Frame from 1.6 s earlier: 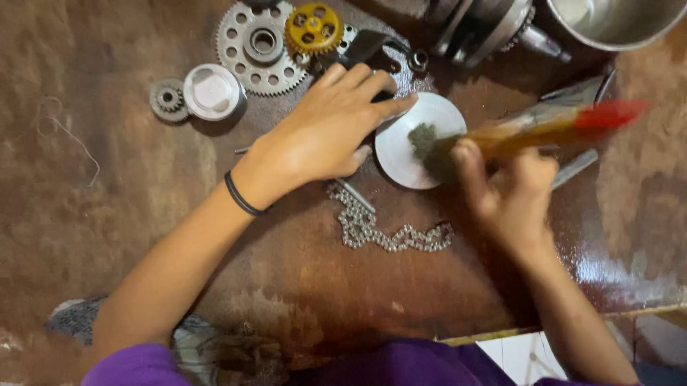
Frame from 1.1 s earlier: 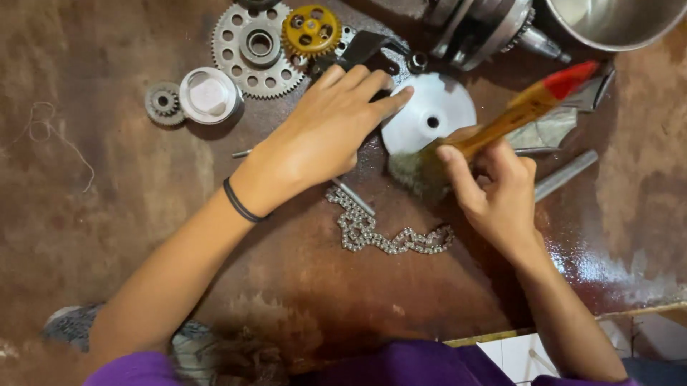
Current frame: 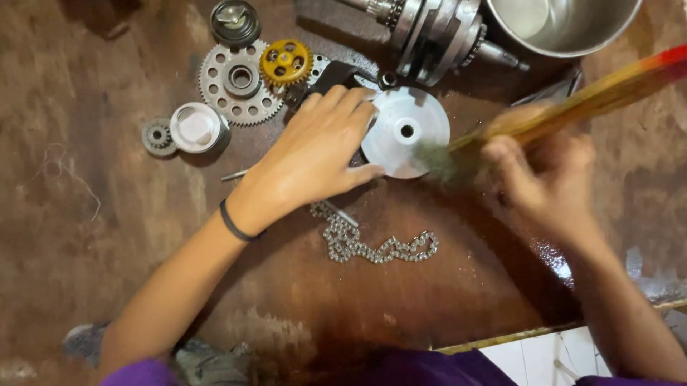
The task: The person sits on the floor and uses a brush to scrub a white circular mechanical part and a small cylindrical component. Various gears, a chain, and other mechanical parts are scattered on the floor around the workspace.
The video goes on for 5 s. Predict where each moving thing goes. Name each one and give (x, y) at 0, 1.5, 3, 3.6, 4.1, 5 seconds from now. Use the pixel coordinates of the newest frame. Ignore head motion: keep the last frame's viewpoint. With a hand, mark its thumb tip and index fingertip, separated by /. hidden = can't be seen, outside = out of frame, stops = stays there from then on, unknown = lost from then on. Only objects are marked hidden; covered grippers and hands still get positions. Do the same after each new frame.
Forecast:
yellow paintbrush with red tip: (542, 118) (488, 89) (479, 149) (451, 148) (441, 82) (404, 93)
white circular pulley disc: (406, 132) (392, 147) (394, 149) (391, 150) (388, 150) (386, 166)
left hand: (375, 174)/(371, 113) (375, 207)/(405, 76) (367, 201)/(403, 81) (365, 199)/(403, 86) (360, 199)/(397, 81) unknown
right hand: (490, 139)/(493, 132) (452, 112)/(458, 99) (429, 162)/(437, 151) (414, 166)/(419, 155) (410, 131)/(410, 116) (388, 117)/(398, 94)

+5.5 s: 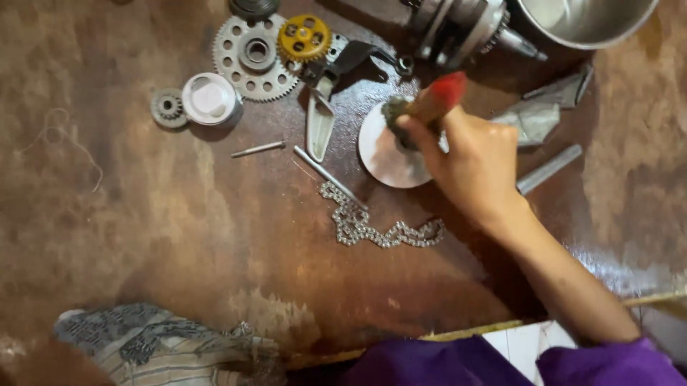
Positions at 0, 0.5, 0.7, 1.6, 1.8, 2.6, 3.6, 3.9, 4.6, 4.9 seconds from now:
yellow paintbrush with red tip: (423, 107) (426, 128) (413, 194) (449, 184) (448, 172) (471, 164) (452, 167) (454, 180) (489, 194) (498, 210)
right hand: (404, 125)/(414, 114) (427, 139)/(432, 127) (422, 165)/(415, 153) (416, 199)/(412, 182) (422, 176)/(410, 163) (437, 174)/(429, 172) (425, 164)/(413, 156) (427, 171)/(419, 173) (466, 198)/(454, 193) (479, 199)/(468, 199)

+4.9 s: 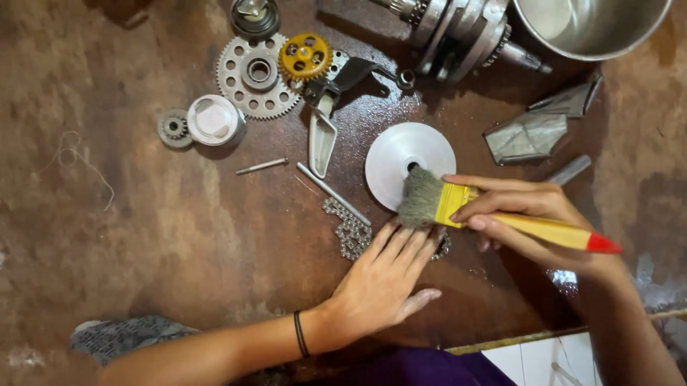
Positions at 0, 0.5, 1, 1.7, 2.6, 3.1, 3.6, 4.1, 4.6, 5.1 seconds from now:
yellow paintbrush with red tip: (502, 220) (525, 230) (538, 218) (494, 220) (469, 166) (458, 176) (468, 162) (474, 170) (476, 187) (494, 212)
right hand: (483, 208)/(472, 208) (498, 216)/(486, 218) (508, 204)/(499, 208) (459, 214)/(455, 209) (436, 181)/(428, 173) (429, 189)/(423, 177) (435, 179)/(428, 169) (443, 189)/(436, 183) (446, 205)/(445, 195) (466, 220)/(463, 209)

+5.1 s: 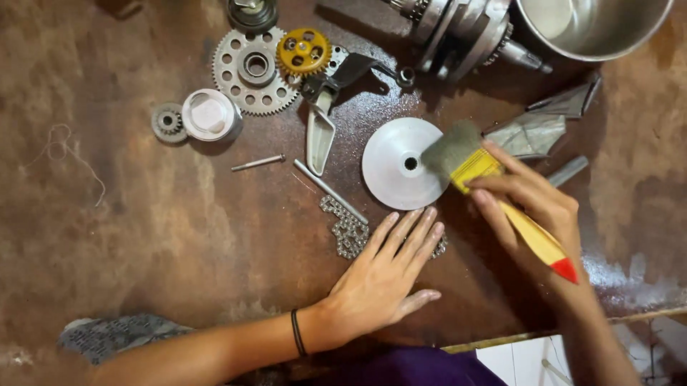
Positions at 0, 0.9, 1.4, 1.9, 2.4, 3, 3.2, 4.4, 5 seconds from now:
yellow paintbrush with red tip: (499, 204) (476, 268) (495, 226) (489, 217) (470, 220) (470, 177) (464, 178) (481, 165) (495, 221)
right hand: (470, 211)/(467, 199) (456, 249)/(454, 239) (467, 220)/(466, 208) (454, 212)/(453, 201) (443, 210)/(441, 201) (448, 169)/(437, 162) (439, 176)/(431, 164) (447, 173)/(438, 158) (476, 223)/(463, 213)

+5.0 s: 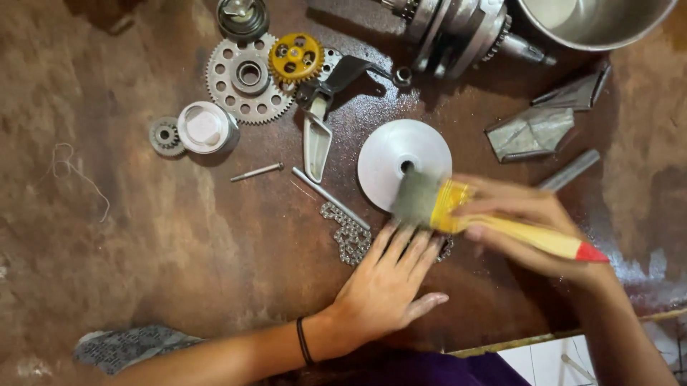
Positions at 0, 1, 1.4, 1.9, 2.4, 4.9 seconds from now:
yellow paintbrush with red tip: (494, 223) (511, 218) (510, 226) (470, 226) (428, 195) hidden
left hand: (445, 298)/(436, 232) (444, 297)/(438, 228) (441, 298)/(435, 228) (442, 300)/(435, 233) (413, 288)/(404, 232) unknown
right hand: (474, 225)/(461, 215) (487, 227)/(480, 210) (492, 215)/(485, 203) (441, 218)/(436, 207) (398, 191)/(399, 172) unknown

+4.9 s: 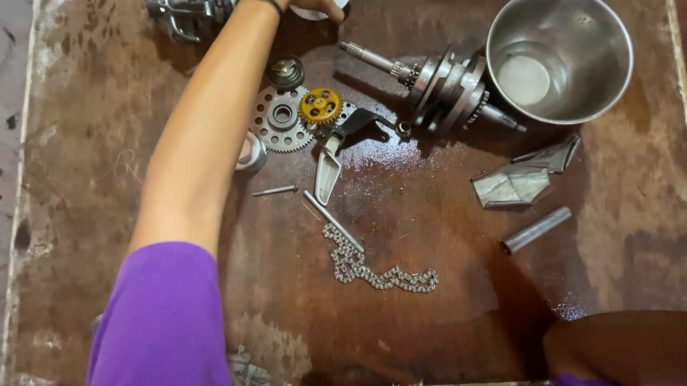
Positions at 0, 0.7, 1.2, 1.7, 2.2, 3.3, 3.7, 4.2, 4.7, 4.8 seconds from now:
yellow paintbrush with red tip: hidden hidden (649, 66) (597, 56) (540, 154) (459, 188) (453, 195) (444, 201) (462, 179) (449, 202)
small cylindrical metal piston: (250, 152) (250, 152) (257, 150) (402, 188) (402, 187) (397, 201) stops

